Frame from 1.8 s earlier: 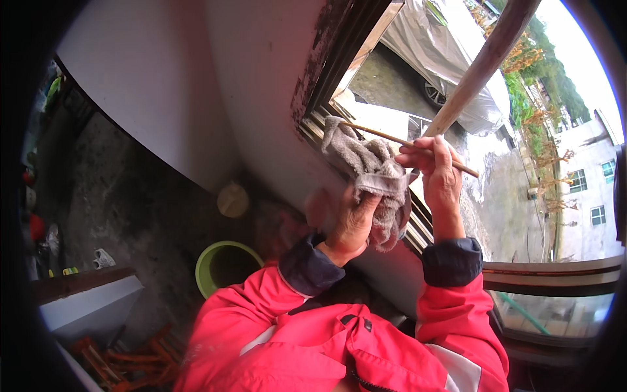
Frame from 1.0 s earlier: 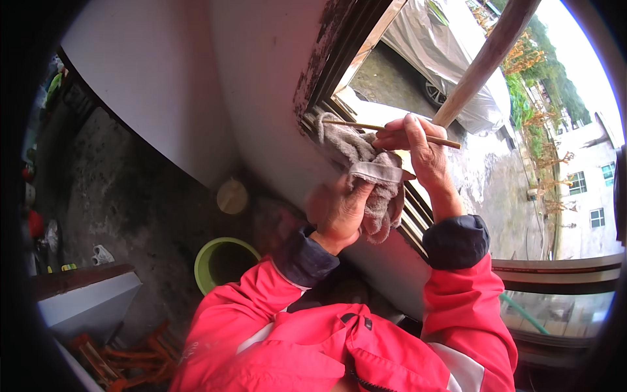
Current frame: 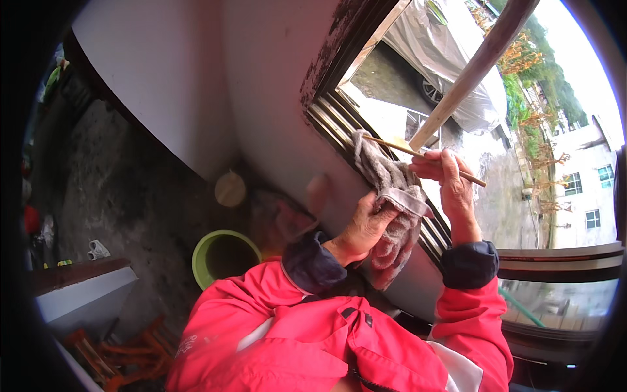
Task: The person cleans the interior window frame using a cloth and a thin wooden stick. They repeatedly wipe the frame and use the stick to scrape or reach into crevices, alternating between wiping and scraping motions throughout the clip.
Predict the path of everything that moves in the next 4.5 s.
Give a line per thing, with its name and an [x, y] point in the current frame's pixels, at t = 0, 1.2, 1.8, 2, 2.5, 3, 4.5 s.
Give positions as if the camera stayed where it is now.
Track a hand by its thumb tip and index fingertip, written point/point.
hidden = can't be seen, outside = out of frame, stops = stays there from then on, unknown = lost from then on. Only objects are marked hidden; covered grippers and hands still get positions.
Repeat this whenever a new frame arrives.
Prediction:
gray-beige cleaning cloth: [394, 204] [422, 278] [435, 305] [418, 293] [430, 308] [460, 336] [440, 329]
thin wooden stick: [424, 158] [466, 277] [471, 304] [441, 287] [437, 314] [471, 342] [426, 341]
left hand: [399, 204]/[405, 195] [426, 281]/[432, 284] [435, 314]/[436, 314] [417, 306]/[418, 303] [415, 326]/[432, 307] [453, 348]/[463, 332] [429, 335]/[441, 329]
right hand: [444, 151]/[424, 155] [479, 273]/[464, 276] [482, 302]/[468, 302] [454, 291]/[441, 288] [446, 324]/[444, 323] [479, 352]/[475, 347] [435, 347]/[431, 348]

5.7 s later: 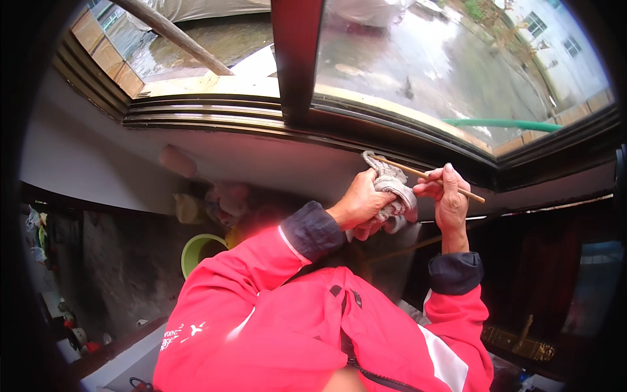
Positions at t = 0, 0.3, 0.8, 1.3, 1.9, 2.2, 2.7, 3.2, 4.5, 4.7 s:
gray-beige cleaning cloth: [392, 192] [368, 189] [364, 178] [270, 158] [169, 137] [157, 137] [148, 139] [126, 192] [137, 168] [142, 156]
thin wooden stick: [429, 177] [416, 167] [404, 156] [294, 127] [162, 107] [144, 109] [151, 110] [134, 107] [201, 133] [208, 132]
left hand: [396, 195]/[394, 182] [378, 195]/[377, 178] [374, 185]/[372, 172] [278, 155]/[278, 142] [162, 133]/[168, 126] [148, 131]/[153, 124] [138, 140]/[146, 126] [110, 200]/[133, 178] [122, 164]/[142, 145] [130, 143]/[150, 128]
right hand: [450, 166]/[429, 175] [440, 154]/[422, 167] [424, 139]/[406, 155] [304, 106]/[296, 127] [157, 94]/[163, 111] [139, 98]/[144, 113] [155, 92]/[153, 110] [127, 99]/[135, 109] [216, 109]/[207, 126] [223, 114]/[208, 129]

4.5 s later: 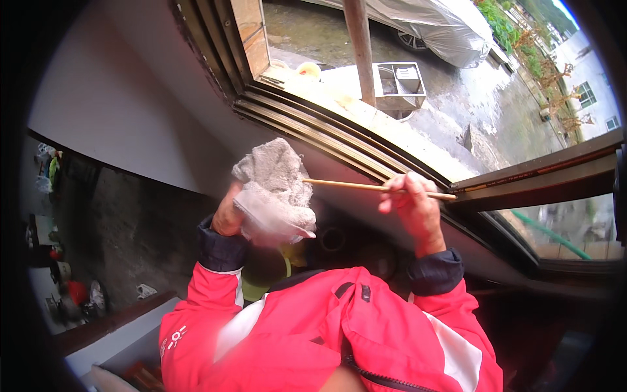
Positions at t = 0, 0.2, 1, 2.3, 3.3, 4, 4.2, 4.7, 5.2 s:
gray-beige cleaning cloth: [274, 192] [298, 187] [348, 182] [314, 151] [326, 191] [388, 184] [390, 189] [314, 139] [308, 107]
thin wooden stick: [380, 188] [383, 187] [415, 158] [382, 126] [398, 170] [452, 139] [452, 150] [350, 93] [383, 95]
left hand: [256, 183]/[277, 158] [287, 166]/[311, 150] [330, 161]/[357, 157] [293, 127]/[310, 116] [316, 199]/[341, 187] [385, 170]/[400, 166] [390, 177]/[405, 174] [296, 123]/[314, 114] [318, 107]/[331, 95]
right hand: [409, 175]/[391, 185] [405, 177]/[386, 185] [409, 137]/[395, 156] [371, 106]/[359, 125] [424, 164]/[409, 170] [447, 117]/[431, 137] [447, 127]/[433, 146] [334, 74]/[325, 94] [394, 85]/[378, 85]

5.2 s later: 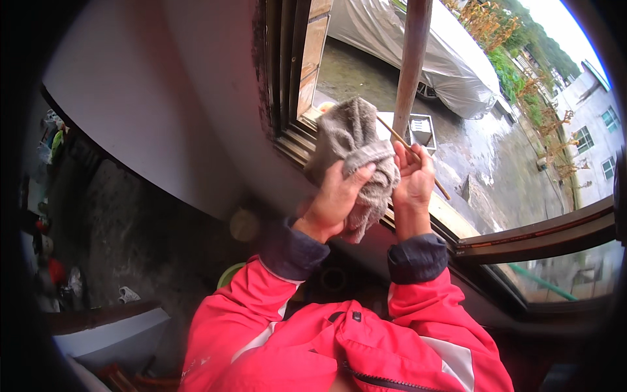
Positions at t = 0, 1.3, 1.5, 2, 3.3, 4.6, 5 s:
gray-beige cleaning cloth: [357, 162] [427, 271] [433, 281] [447, 277] [389, 230] [387, 227] [316, 174]
thin wooden stick: [413, 156] [459, 304] [451, 310] [475, 304] [446, 198] [439, 173] [368, 141]
left hand: [367, 165]/[377, 154] [410, 310]/[425, 300] [413, 307]/[432, 293] [445, 286]/[458, 267] [393, 250]/[391, 219] [394, 243]/[392, 214] [319, 174]/[313, 160]
right hand: [424, 148]/[411, 146] [467, 291]/[454, 295] [459, 300]/[452, 304] [479, 281]/[466, 282] [437, 181]/[427, 194] [430, 158]/[424, 172] [356, 122]/[347, 135]

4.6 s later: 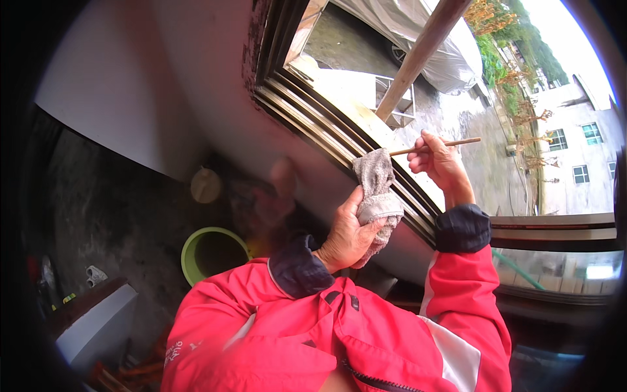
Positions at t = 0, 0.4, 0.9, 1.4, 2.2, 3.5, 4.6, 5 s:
gray-beige cleaning cloth: [377, 200] [302, 134] [404, 209] [413, 236] [343, 202] [406, 218] [440, 270] [343, 173]
thin wooden stick: [433, 147] [364, 102] [477, 188] [478, 204] [406, 223] [406, 297] [409, 301] [403, 296]
left hand: [385, 218]/[383, 186] [307, 135]/[299, 117] [418, 241]/[419, 206] [424, 263]/[423, 237] [348, 234]/[349, 209] [396, 231]/[410, 214] [436, 270]/[451, 249] [332, 165]/[344, 142]
right hand: [425, 131]/[417, 144] [354, 80]/[340, 93] [481, 166]/[462, 179] [471, 186]/[459, 203] [405, 202]/[381, 208] [417, 294]/[410, 298] [422, 300]/[415, 304] [418, 291]/[411, 297]

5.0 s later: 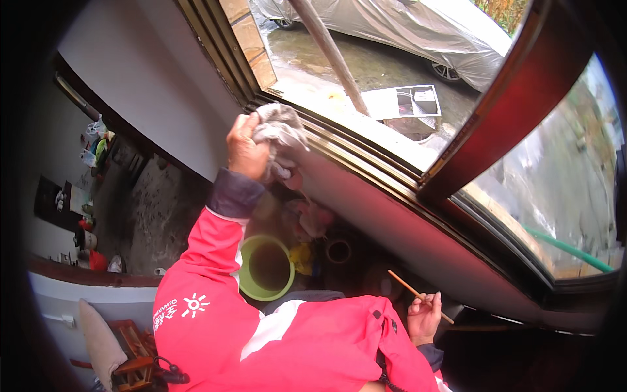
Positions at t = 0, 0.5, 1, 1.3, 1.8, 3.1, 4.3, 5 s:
gray-beige cleaning cloth: [279, 137] [247, 122] [287, 134] [267, 122] [278, 118] [217, 179] [224, 167] [305, 161]
thin wooden stick: [420, 297] [356, 172] [328, 124] [300, 104] [327, 115] [287, 111] [309, 157] [355, 130]
left hand: [268, 132]/[268, 114] [241, 118]/[255, 98] [286, 150]/[284, 128] [269, 137]/[262, 116] [281, 135]/[276, 114] [199, 179]/[214, 164] [202, 159]/[223, 149] [304, 176]/[301, 153]
right hand: [441, 293]/[429, 298] [364, 162]/[344, 162] [308, 116]/[307, 123] [280, 100]/[279, 108] [309, 101]/[304, 105] [275, 106]/[273, 111] [307, 141]/[298, 159] [330, 119]/[327, 135]

